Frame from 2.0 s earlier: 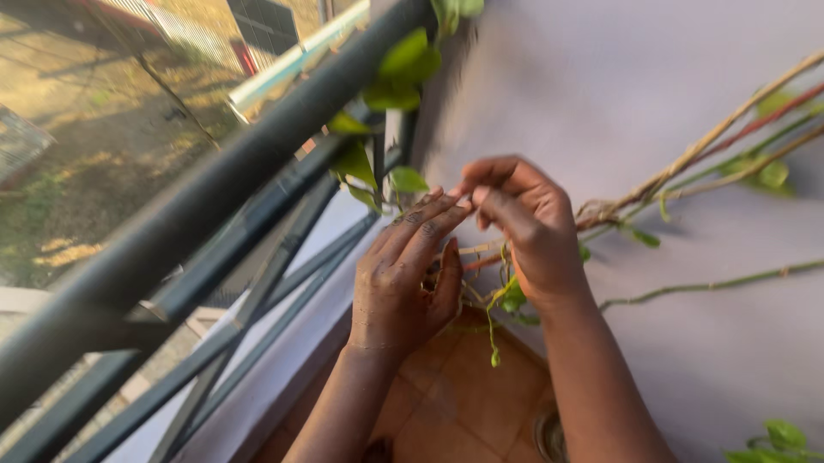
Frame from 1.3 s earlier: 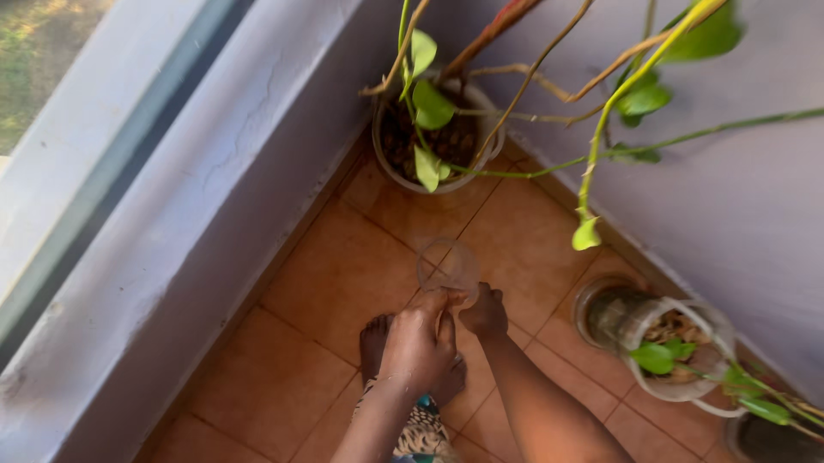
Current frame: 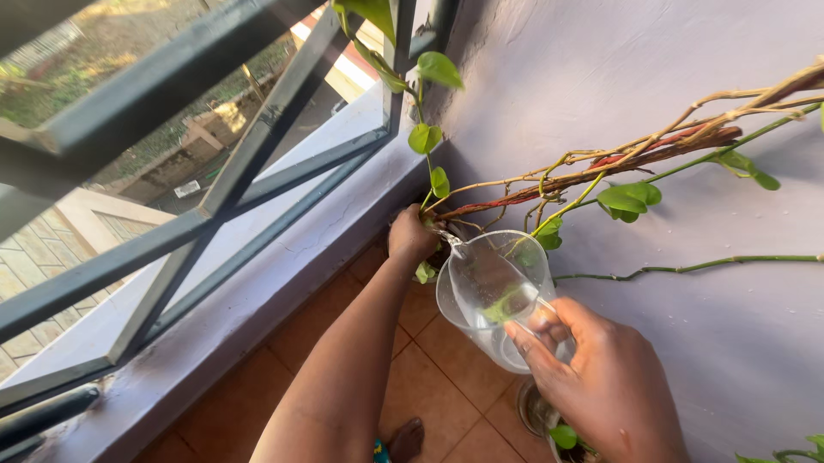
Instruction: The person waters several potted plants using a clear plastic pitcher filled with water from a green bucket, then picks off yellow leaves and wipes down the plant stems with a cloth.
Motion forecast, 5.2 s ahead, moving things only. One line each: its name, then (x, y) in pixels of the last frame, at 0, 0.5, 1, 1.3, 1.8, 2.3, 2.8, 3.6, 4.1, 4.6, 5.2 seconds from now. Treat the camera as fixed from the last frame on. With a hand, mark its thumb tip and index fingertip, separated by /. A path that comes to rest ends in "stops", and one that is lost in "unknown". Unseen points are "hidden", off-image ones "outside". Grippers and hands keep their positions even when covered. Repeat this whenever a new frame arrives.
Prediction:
clear plastic pitcher: (497, 300) (508, 338) (509, 327) (520, 293) (539, 261) (580, 155) (606, 135) (659, 8) hidden hidden hidden
left hand: (440, 226)/(427, 216) (448, 254)/(412, 256) (430, 260)/(428, 251) (454, 206)/(408, 178) (450, 166)/(440, 176) (446, 76)/(454, 103) (432, 75)/(374, 51) (426, 42)/(340, 84) outside outside outside
right hand: (514, 336)/(541, 336) (519, 376)/(537, 372) (527, 371)/(541, 366) (543, 336)/(566, 335) (570, 289)/(608, 306) (599, 164)/(681, 185) (667, 154)/(729, 159) (775, 10)/outside unknown

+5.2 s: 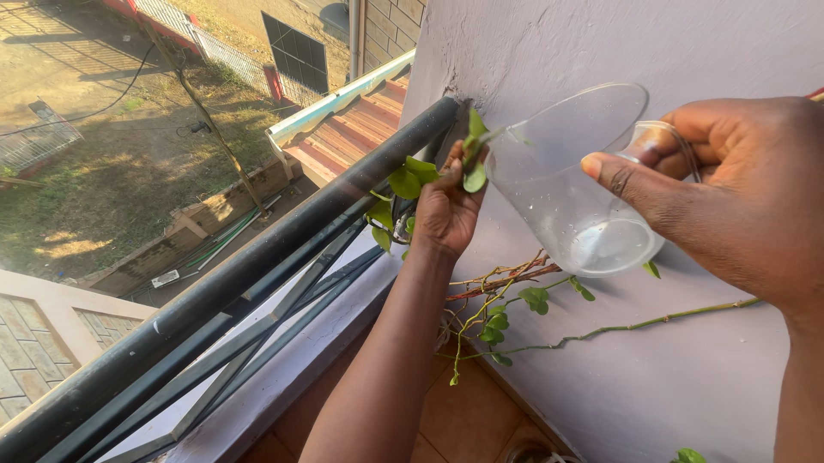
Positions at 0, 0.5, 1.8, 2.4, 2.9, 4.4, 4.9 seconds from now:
clear plastic pitcher: (575, 181) (583, 153) (531, 341) (500, 334) (483, 351) (556, 352) (565, 370)
left hand: (457, 160)/(463, 141) (445, 132)/(448, 125) (415, 308)/(413, 303) (440, 285)/(421, 275) (426, 343)/(421, 322) (500, 350)/(505, 337) (514, 382)/(517, 352)
right hand: (598, 168)/(634, 179) (588, 104)/(648, 126) (553, 365)/(583, 366) (505, 355)/(543, 361) (485, 371)/(519, 374) (548, 366)/(579, 366) (561, 387)/(593, 393)

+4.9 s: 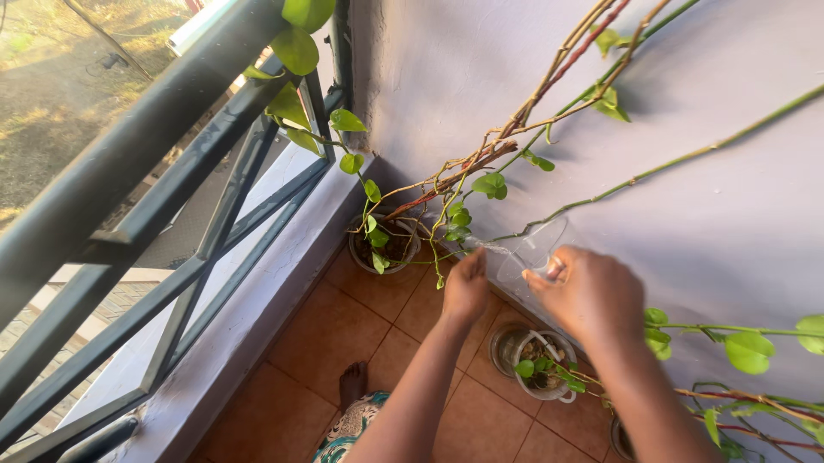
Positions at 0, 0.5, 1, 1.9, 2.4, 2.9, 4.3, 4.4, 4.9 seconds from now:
clear plastic pitcher: (528, 258) (468, 314) outside hidden outside outside outside outside outside
left hand: (483, 279)/(484, 250) (426, 377)/(417, 329) outside unknown
right hand: (524, 276)/(558, 276) (488, 381)/(498, 379) outside unknown

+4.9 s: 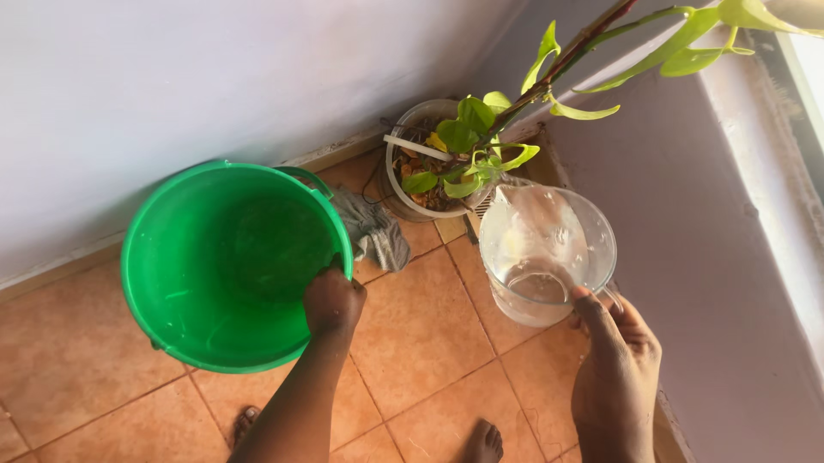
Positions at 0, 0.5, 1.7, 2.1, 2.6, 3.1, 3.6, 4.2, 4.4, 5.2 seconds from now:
clear plastic pitcher: (546, 255) (582, 241) (780, 407) outside outside hidden outside outside outside outside
green plastic bucket: (237, 266) (233, 265) (270, 244) (270, 244) (270, 244) hidden hidden hidden hidden hidden
left hand: (348, 281)/(342, 283) (346, 282)/(340, 287) outside unknown
right hand: (583, 300)/(584, 315) (629, 287)/(632, 300) outside unknown

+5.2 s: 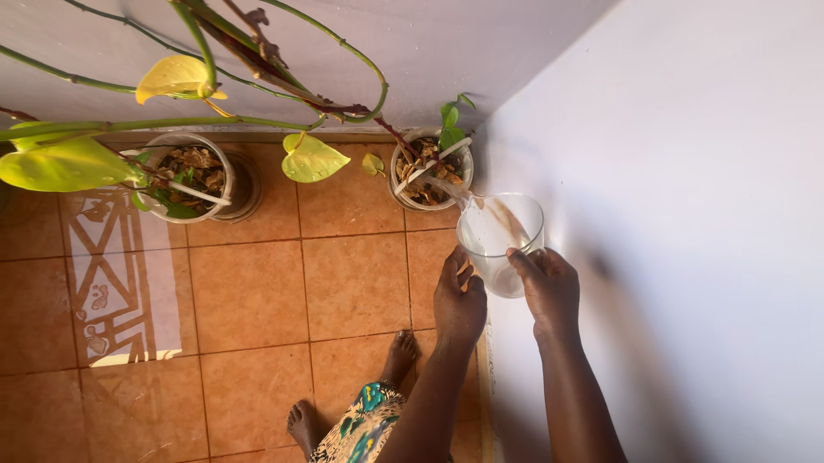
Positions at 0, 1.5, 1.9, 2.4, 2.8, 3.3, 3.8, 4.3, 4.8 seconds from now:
clear plastic pitcher: (501, 240) (516, 238) (435, 281) (188, 264) (68, 272) (44, 220) (15, 235) outside (7, 221)
left hand: (473, 281)/(460, 246) (475, 279)/(466, 239) (395, 316)/(395, 283) (213, 318)/(211, 282) (114, 316)/(117, 278) (146, 261)/(141, 230) (146, 280)/(149, 248) (135, 253)/(141, 225) (148, 269)/(163, 249)
right hand: (511, 254)/(522, 271) (526, 258)/(535, 273) (454, 311)/(467, 326) (197, 280)/(217, 293) (73, 274)/(92, 296) (51, 226)/(66, 249) (25, 245)/(35, 266) outside (6, 235)/(29, 252)

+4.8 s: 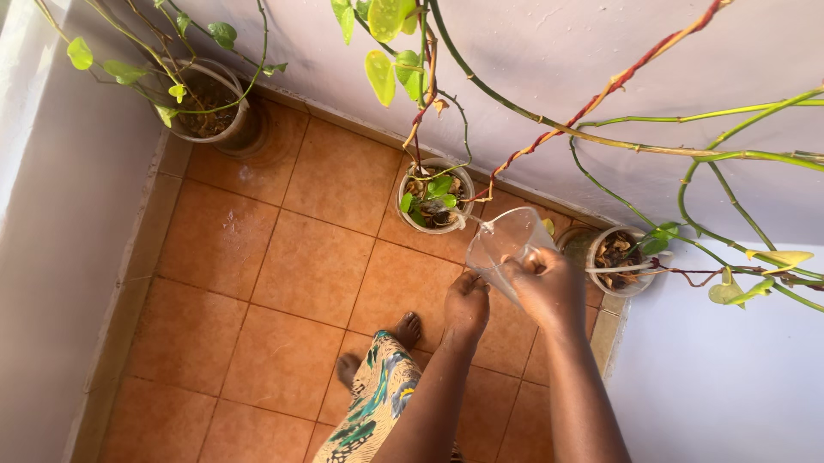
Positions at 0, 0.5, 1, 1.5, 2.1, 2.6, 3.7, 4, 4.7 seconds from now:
clear plastic pitcher: (512, 252) (526, 249) (493, 250) (202, 389) outside outside outside outside outside
left hand: (479, 286)/(483, 272) (494, 293)/(500, 280) (460, 301)/(453, 277) (248, 443)/(232, 406) outside outside outside outside outside
right hand: (504, 260)/(526, 280) (495, 267)/(520, 275) (497, 267)/(504, 280) (279, 410)/(286, 433) outside outside outside outside outside

